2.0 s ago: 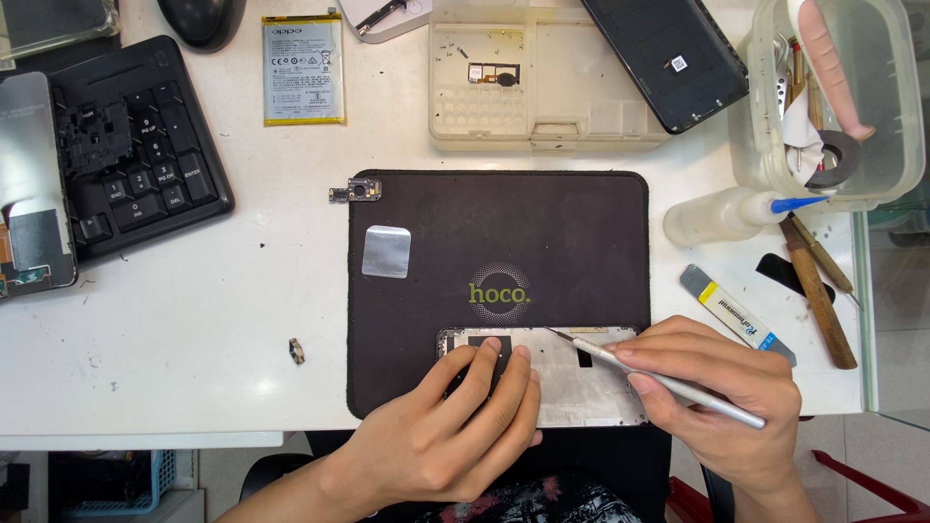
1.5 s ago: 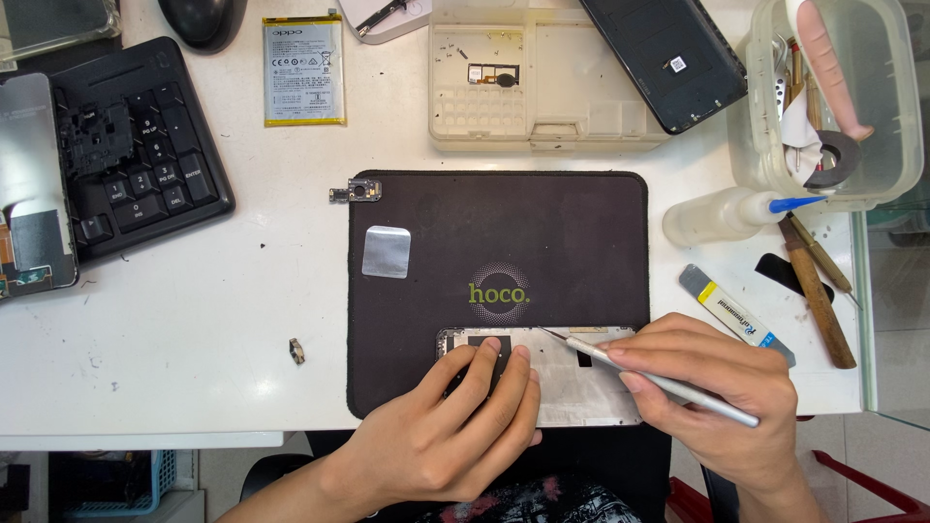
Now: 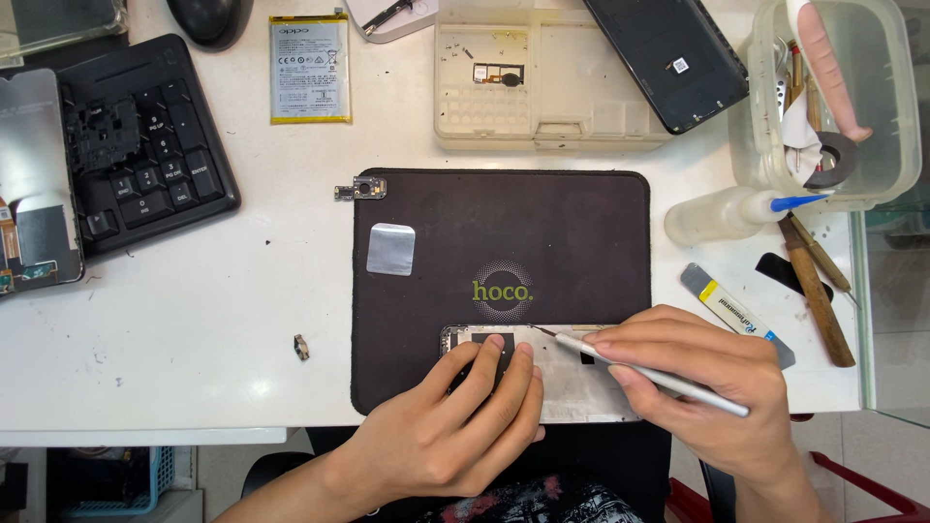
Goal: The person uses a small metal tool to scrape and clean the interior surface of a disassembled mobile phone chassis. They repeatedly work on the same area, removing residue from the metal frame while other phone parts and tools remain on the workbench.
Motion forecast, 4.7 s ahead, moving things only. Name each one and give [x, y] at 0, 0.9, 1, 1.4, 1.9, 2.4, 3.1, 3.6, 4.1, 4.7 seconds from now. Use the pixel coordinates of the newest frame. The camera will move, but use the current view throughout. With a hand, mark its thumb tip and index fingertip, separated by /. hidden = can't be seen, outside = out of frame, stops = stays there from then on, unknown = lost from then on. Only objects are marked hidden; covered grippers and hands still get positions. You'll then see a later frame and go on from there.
silver craft knife: [642, 370] [641, 373] [637, 373] [642, 372] [634, 375] [656, 377] [660, 351] [659, 355] [657, 355] [706, 386]
metal phone chassis: [548, 373] [547, 375] [548, 375] [548, 375] [547, 375] [550, 376] [552, 377] [556, 379] [558, 379] [635, 406]
left hand: [545, 424]/[530, 373] [543, 425]/[529, 374] [544, 426]/[530, 375] [544, 429]/[530, 375] [546, 430]/[532, 376] [544, 427]/[530, 377] [549, 360]/[540, 317] [533, 331]/[524, 327] [523, 448]/[499, 327] [540, 456]/[464, 293]
right hand: [619, 372]/[611, 342] [617, 372]/[613, 343] [614, 375]/[608, 349] [619, 374]/[615, 344] [611, 379]/[608, 353] [631, 380]/[628, 346] [631, 363]/[617, 332] [629, 373]/[615, 338] [625, 371]/[615, 337] [634, 461]/[676, 396]

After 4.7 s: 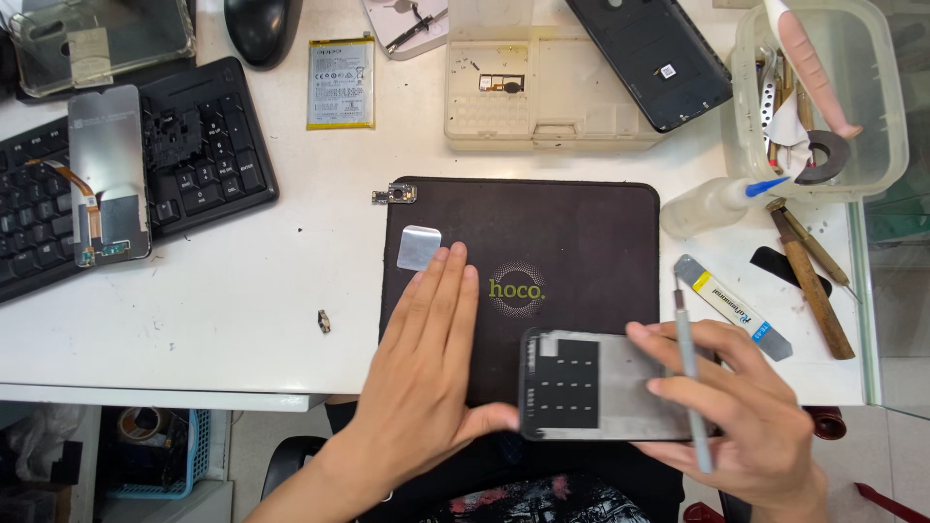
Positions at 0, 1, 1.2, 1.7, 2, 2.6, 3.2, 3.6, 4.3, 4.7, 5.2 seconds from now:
silver craft knife: [689, 366] [663, 352] [616, 357] [656, 355] [642, 382] [650, 392] [648, 388] [630, 393] [623, 392] [612, 393] [637, 395]
metal phone chassis: [622, 385] [606, 367] [571, 374] [560, 373] [561, 377] stops
left hand: [530, 424]/[464, 274] [506, 497]/[512, 445] [536, 406]/[552, 371] [524, 397]/[542, 367] [526, 397]/[543, 367] stops
right hand: [622, 439]/[658, 373] [614, 423]/[634, 356] [581, 432]/[593, 361] [720, 398]/[621, 344] [621, 390]/[619, 360] [633, 399]/[620, 370] [627, 386]/[621, 362] [606, 396]/[598, 368] [605, 390]/[597, 362] [593, 388]/[585, 360] [607, 382]/[594, 353]

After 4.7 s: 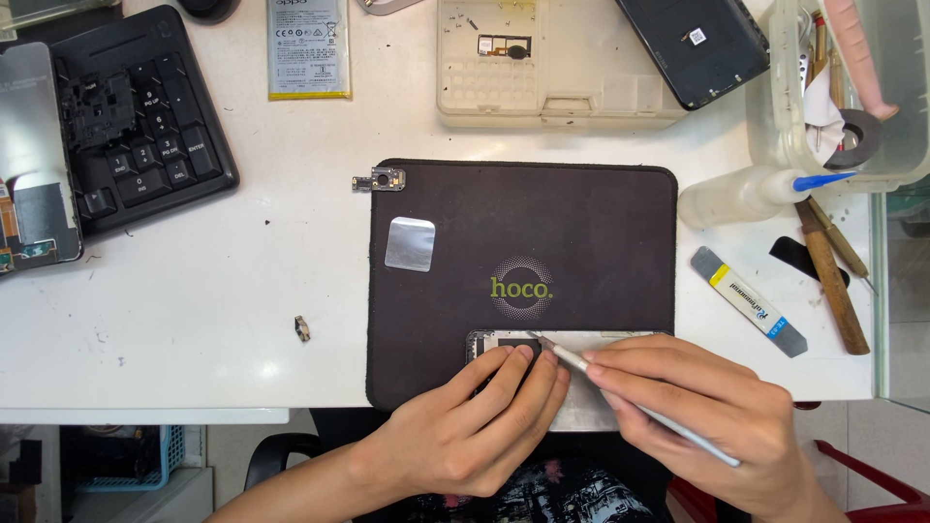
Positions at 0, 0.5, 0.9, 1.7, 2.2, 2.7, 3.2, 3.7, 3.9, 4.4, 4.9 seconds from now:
silver craft knife: [634, 398] [660, 400] [649, 397] [652, 395] [645, 391] [647, 394] [647, 393] [653, 386] [647, 388] [638, 392] [659, 387]
right hand: [610, 391]/[604, 362] [624, 383]/[613, 354] [619, 387]/[608, 358] [633, 401]/[620, 377] [627, 394]/[615, 367] [626, 392]/[611, 361] [621, 394]/[613, 367] [631, 387]/[622, 363] [625, 391]/[613, 366] [625, 402]/[605, 373] [642, 391]/[620, 363]

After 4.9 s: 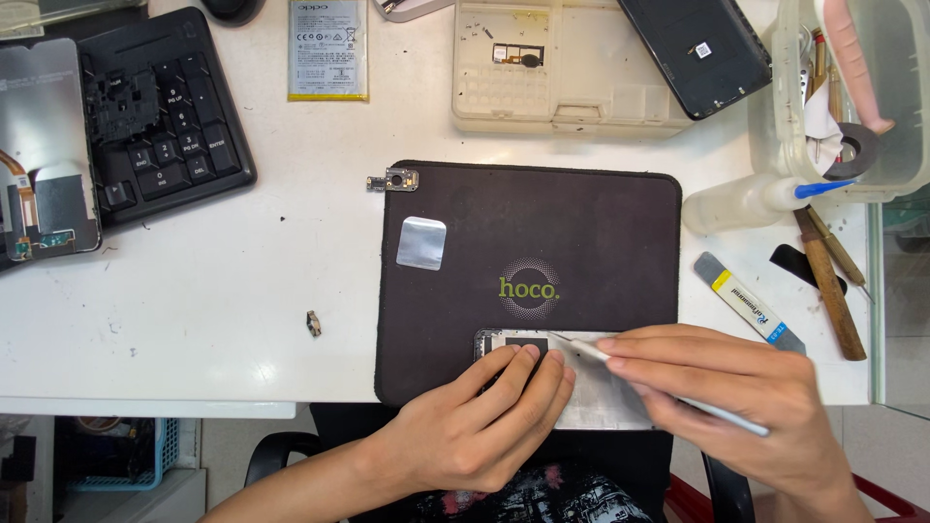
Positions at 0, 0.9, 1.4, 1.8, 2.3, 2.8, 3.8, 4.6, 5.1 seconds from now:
silver craft knife: [660, 384] [685, 376] [674, 379] [683, 379] [683, 379] [672, 385] [672, 384] [674, 387] [650, 385]
right hand: [643, 388]/[622, 360] [665, 377]/[647, 348] [662, 387]/[645, 358] [658, 380]/[645, 357] [665, 385]/[655, 355] [652, 385]/[643, 358] [653, 386]/[642, 362] [660, 392]/[644, 361] [634, 392]/[619, 361]

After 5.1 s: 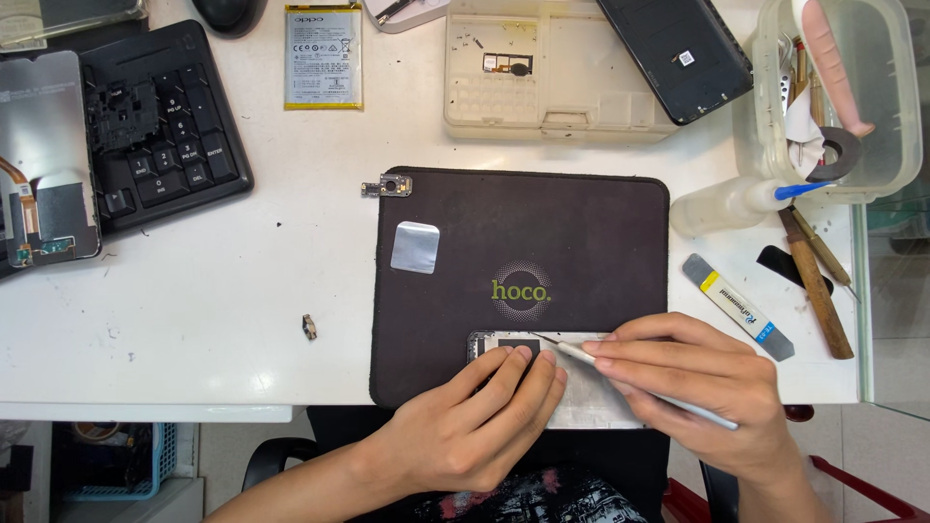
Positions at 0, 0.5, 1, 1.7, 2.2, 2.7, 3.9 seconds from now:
silver craft knife: [635, 381] [647, 375] [650, 375] [648, 384] [649, 394] [616, 391] [601, 388]
right hand: [620, 388]/[605, 358] [628, 383]/[616, 354] [625, 374]/[624, 345] [622, 379]/[619, 351] [619, 380]/[613, 353] [592, 383]/[585, 353] [580, 386]/[568, 355]

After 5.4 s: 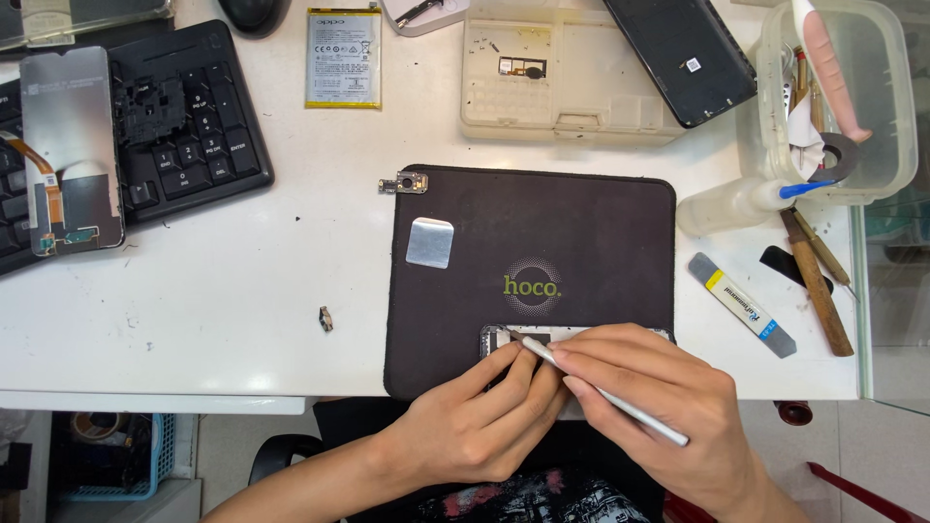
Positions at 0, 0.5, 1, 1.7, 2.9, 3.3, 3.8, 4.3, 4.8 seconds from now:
silver craft knife: [599, 386] [604, 386] [647, 384] [629, 381] [632, 377] [632, 383] [618, 382] [608, 386] [595, 383]
right hand: [571, 379]/[563, 344] [577, 379]/[565, 347] [620, 383]/[609, 351] [604, 381]/[593, 352] [607, 379]/[599, 344] [608, 387]/[596, 352] [600, 384]/[588, 353] [589, 387]/[577, 353] [585, 394]/[563, 361]

